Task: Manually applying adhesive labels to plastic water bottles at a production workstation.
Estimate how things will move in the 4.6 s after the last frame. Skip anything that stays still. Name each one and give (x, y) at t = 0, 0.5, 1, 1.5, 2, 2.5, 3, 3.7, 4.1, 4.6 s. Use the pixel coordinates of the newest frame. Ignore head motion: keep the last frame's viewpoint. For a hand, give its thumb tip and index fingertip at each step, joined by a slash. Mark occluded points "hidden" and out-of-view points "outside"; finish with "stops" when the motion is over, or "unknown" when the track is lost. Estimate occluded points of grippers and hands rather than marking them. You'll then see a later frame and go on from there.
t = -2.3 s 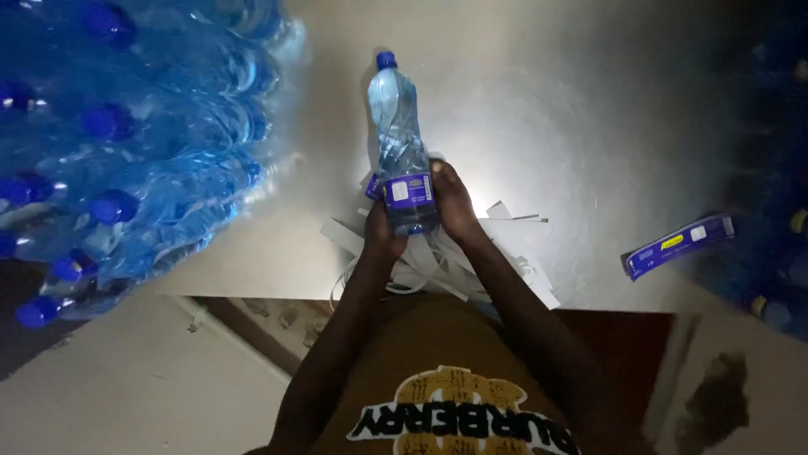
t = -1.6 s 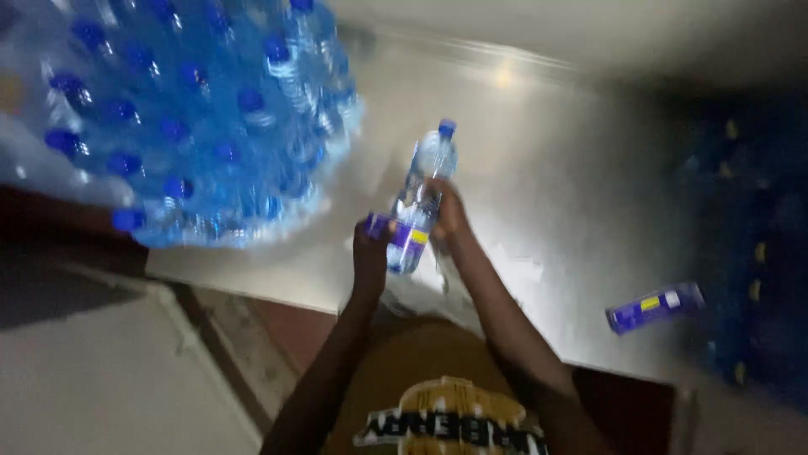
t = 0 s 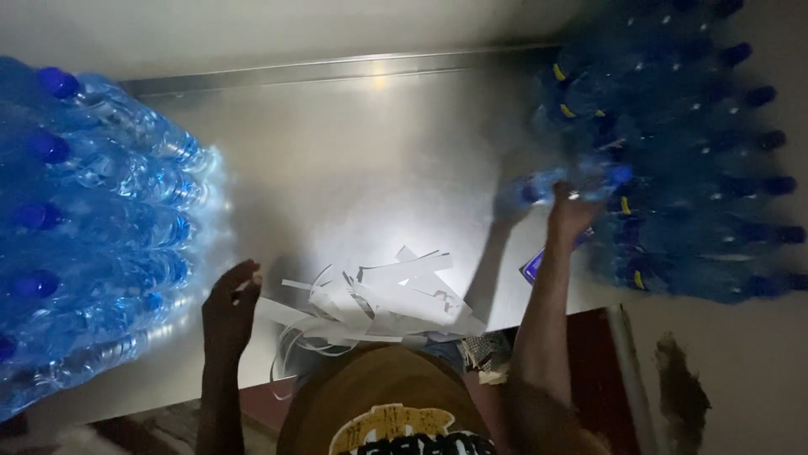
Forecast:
clear water bottle with blue cap: (568, 187) (597, 130) (631, 143) stops
purple adhesive label: (535, 265) (535, 265) (535, 265) (560, 263) (574, 271) (523, 282) (417, 327) (416, 318) (234, 234) (388, 351)
left hand: (261, 277)/(256, 265) (311, 295)/(305, 278) (316, 291)/(311, 281) (313, 297)/(308, 288) (311, 292)/(306, 282) (376, 245)/(377, 228) (401, 249)/(400, 243) (392, 259)/(394, 262) (187, 244)/(167, 238) (384, 287)/(383, 272)
right hand: (581, 187)/(585, 184) (605, 160)/(617, 129) (588, 253)/(584, 259) (565, 261)/(560, 270) (568, 255)/(575, 261) (509, 267)/(517, 249) (444, 273)/(437, 258) (411, 274)/(434, 244) (411, 306)/(425, 272) (392, 293)/(382, 291)

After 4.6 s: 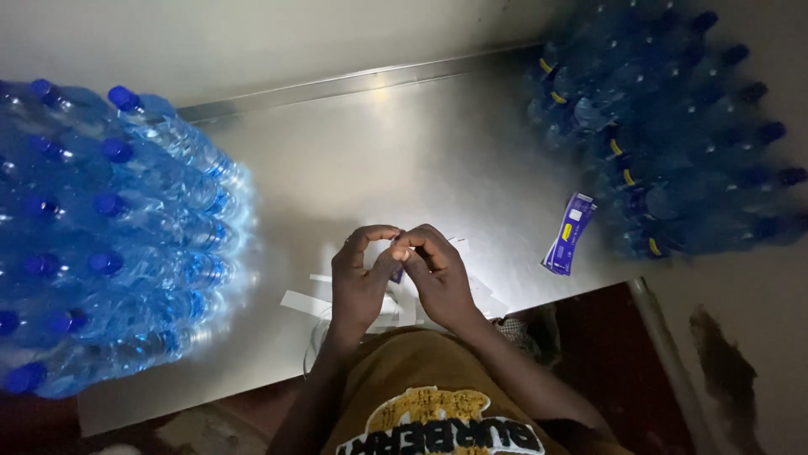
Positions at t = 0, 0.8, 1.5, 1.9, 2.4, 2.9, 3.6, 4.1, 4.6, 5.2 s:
clear water bottle with blue cap: (167, 268) (167, 268) (175, 267) (330, 205) (359, 199) (364, 204) (364, 204) (364, 204) (346, 209) (335, 199)
purple adhesive label: (398, 257) (599, 174) (417, 233) (393, 217) (371, 222) (369, 241) (369, 238) (368, 242) (356, 252) (335, 242)
left hand: (396, 246)/(394, 235) (391, 292)/(384, 278) (208, 257)/(171, 274) (347, 204)/(320, 208) (390, 235)/(371, 221) (347, 225)/(342, 237) (349, 217)/(346, 227) (346, 224)/(343, 236) (342, 249)/(344, 252) (321, 237)/(312, 243)
right hand: (403, 248)/(394, 248) (611, 226)/(604, 214) (454, 231)/(454, 220) (434, 210)/(435, 199) (403, 207)/(404, 203) (401, 221)/(402, 221) (403, 216)/(405, 220) (395, 222)/(397, 224) (370, 211)/(367, 219) (324, 191)/(334, 196)

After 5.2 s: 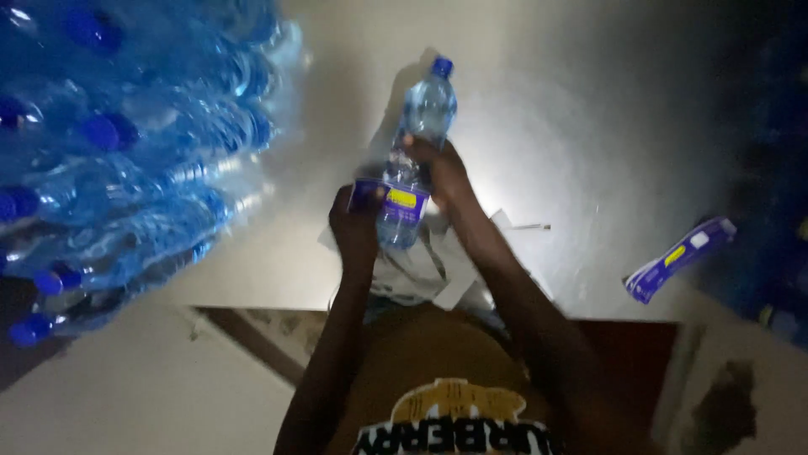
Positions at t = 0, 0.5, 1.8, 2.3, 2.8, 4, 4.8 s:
clear water bottle with blue cap: (415, 154) (497, 184) outside outside outside hidden hidden
purple adhesive label: (398, 201) (460, 252) hidden hidden hidden hidden hidden
purple adhesive label: (679, 258) (679, 258) (679, 258) (680, 265) (713, 306) (562, 404) (487, 360)
left hand: (383, 194)/(369, 193) (439, 226)/(438, 216) (372, 217)/(377, 213) (386, 209)/(392, 206) (385, 212)/(393, 208) (529, 292)/(530, 293) (452, 281)/(436, 257)
right hand: (404, 139)/(413, 138) (533, 174)/(485, 141) outside (656, 254)/(671, 269) (705, 292)/(700, 290) (543, 342)/(553, 313) (502, 322)/(516, 274)

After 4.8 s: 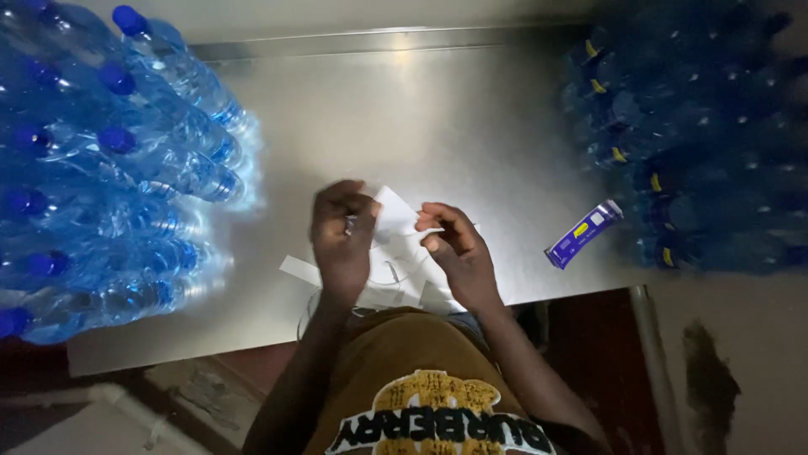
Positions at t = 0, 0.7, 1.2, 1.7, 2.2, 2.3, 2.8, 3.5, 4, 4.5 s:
clear water bottle with blue cap: (177, 167) (177, 167) (177, 167) (177, 167) (177, 167) (177, 167) (200, 182) (371, 177) stops
purple adhesive label: (394, 215) (498, 209) (479, 212) (470, 250) (673, 199) (577, 182) (430, 201) (367, 190) (374, 225) (377, 219)
left hand: (374, 206)/(358, 188) (364, 222)/(362, 218) (397, 199)/(401, 201) (435, 213)/(439, 213) (422, 273)/(415, 247) (337, 228)/(330, 208) (231, 165)/(195, 174) (395, 230)/(366, 191) (364, 215)/(351, 220) (370, 199)/(362, 213)
right hand: (424, 241)/(428, 210) (524, 201)/(529, 199) (509, 215)/(515, 209) (479, 229)/(480, 223) (636, 244)/(662, 220) (550, 254)/(572, 206) (475, 236)/(473, 222) (402, 194)/(410, 179) (410, 210)/(414, 210) (418, 201)/(418, 209)

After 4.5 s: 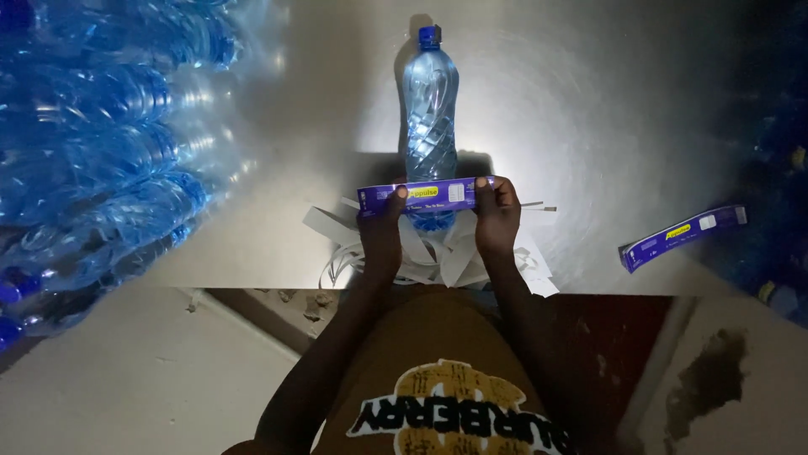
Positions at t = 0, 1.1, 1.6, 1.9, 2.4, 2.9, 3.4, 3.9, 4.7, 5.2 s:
clear water bottle with blue cap: (431, 126) (396, 140) (400, 171) (434, 207) (532, 312) (684, 283) outside outside stops
purple adhesive label: (423, 197) (394, 192) (389, 209) (409, 261) (460, 310) (576, 216) hidden hidden hidden hidden
purple adhesive label: (682, 236) (682, 236) (682, 236) (682, 236) (682, 236) (682, 236) (682, 236) (662, 229) (661, 257) (596, 307)
left hand: (419, 182)/(404, 187) (380, 184)/(386, 180) (380, 204)/(363, 208) (385, 241)/(397, 219) (467, 304)/(464, 254) (399, 215)/(413, 199) (385, 228)/(390, 218) (411, 219)/(411, 210) (385, 224)/(397, 220) (595, 302)/(606, 276)
right hand: (481, 178)/(478, 186) (405, 194)/(409, 149) (419, 114)/(393, 125) (497, 154)/(401, 137) (609, 230)/(509, 176) (658, 238)/(688, 232) outside (711, 241)/(698, 253) (727, 248)/(722, 245) (634, 269)/(611, 282)

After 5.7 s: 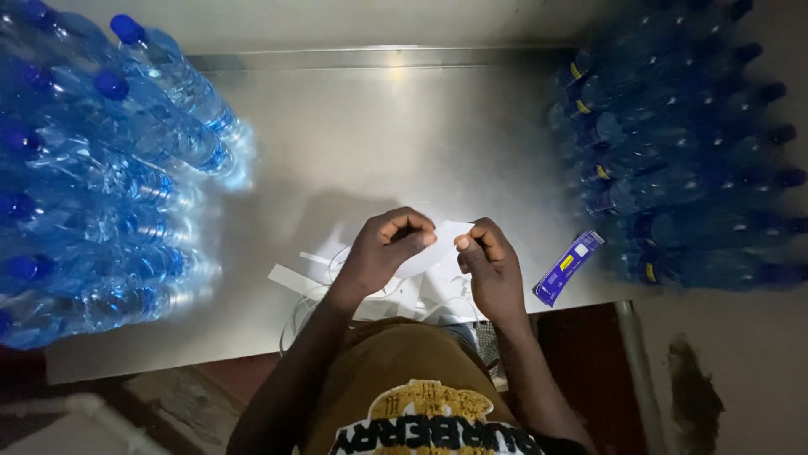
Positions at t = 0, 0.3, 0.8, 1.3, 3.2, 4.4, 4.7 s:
clear water bottle with blue cap: (170, 129) (170, 129) (170, 129) (170, 129) (170, 129) (186, 143) (293, 159)
purple adhesive label: (433, 246) (430, 257) (426, 243) (221, 194) (626, 239) (423, 208) (398, 205)
left hand: (432, 234)/(433, 233) (437, 229)/(436, 236) (431, 250)/(426, 242) (183, 195)/(164, 198) (407, 279)/(399, 246) (223, 149)/(155, 162) (320, 182)/(290, 174)
right hand: (464, 235)/(462, 247) (454, 235)/(447, 241) (425, 249)/(424, 219) (449, 274)/(454, 264) (626, 217)/(616, 203) (473, 197)/(482, 192) (431, 186)/(430, 187)

